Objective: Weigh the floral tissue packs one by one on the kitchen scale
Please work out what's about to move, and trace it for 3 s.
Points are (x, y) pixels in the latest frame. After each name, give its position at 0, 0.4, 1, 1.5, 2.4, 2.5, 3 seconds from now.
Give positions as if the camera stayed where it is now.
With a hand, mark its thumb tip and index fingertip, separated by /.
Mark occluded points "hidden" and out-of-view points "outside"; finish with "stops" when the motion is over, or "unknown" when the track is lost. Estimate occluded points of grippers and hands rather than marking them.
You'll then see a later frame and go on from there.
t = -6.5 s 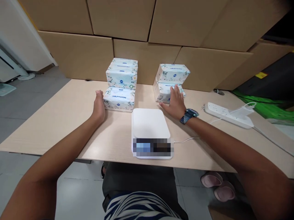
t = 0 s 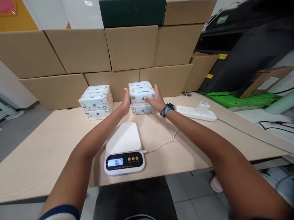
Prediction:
floral tissue pack: (94, 101) (94, 101) (94, 101) (94, 101) (94, 101) (94, 101) (104, 117)

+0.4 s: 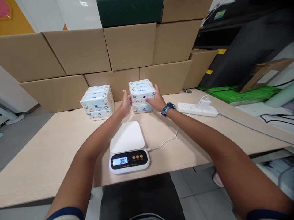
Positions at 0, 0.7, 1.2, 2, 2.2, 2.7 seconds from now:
floral tissue pack: (96, 101) (96, 101) (96, 101) (96, 101) (96, 101) (107, 117)

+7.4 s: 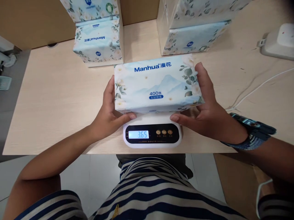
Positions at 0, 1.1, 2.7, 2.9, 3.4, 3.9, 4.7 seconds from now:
floral tissue pack: (157, 84) (158, 84) outside (213, 34) (195, 46) (192, 47) (191, 49)

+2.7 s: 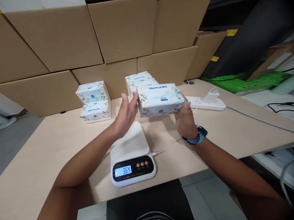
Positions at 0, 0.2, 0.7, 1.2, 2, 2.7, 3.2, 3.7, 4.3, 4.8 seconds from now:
floral tissue pack: (160, 100) (154, 107) (150, 110) (150, 110) (150, 111) (150, 111) (151, 112) (149, 110) stops
left hand: (122, 89)/(144, 89) (125, 91)/(144, 98) (123, 96)/(141, 103) (124, 98)/(132, 108) (167, 174)/(161, 150) (157, 150)/(150, 151) (157, 152)/(149, 153) (121, 94)/(129, 105) (123, 95)/(133, 105) (126, 96)/(134, 104)
right hand: (184, 104)/(175, 88) (164, 103)/(165, 96) (152, 112)/(161, 98) (152, 111)/(164, 100) (153, 117)/(157, 103) (155, 116)/(161, 101) (151, 119)/(155, 107) (172, 97)/(157, 97) (167, 97)/(150, 101) (159, 105)/(158, 98)

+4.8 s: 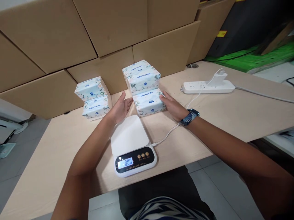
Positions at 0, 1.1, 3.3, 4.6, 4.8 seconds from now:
floral tissue pack: (96, 108) (96, 108) (139, 122) (142, 118) (143, 117)
left hand: (124, 89)/(134, 97) (68, 91)/(75, 94) (107, 133)/(110, 122) (112, 136)/(94, 119) (111, 135)/(94, 119)
right hand: (159, 95)/(158, 88) (107, 90)/(113, 84) (148, 143)/(142, 118) (148, 146)/(141, 129) (148, 145)/(141, 128)

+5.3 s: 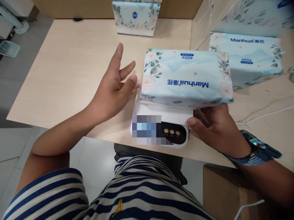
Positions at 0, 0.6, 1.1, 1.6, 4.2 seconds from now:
floral tissue pack: (186, 78) (183, 78) (194, 82) (206, 85) (214, 83)
left hand: (138, 77)/(125, 37) (138, 87)/(135, 44) (163, 92)/(164, 52) (170, 92)/(179, 44) (105, 55)/(127, 29)
right hand: (183, 125)/(190, 89) (185, 126)/(197, 87) unknown

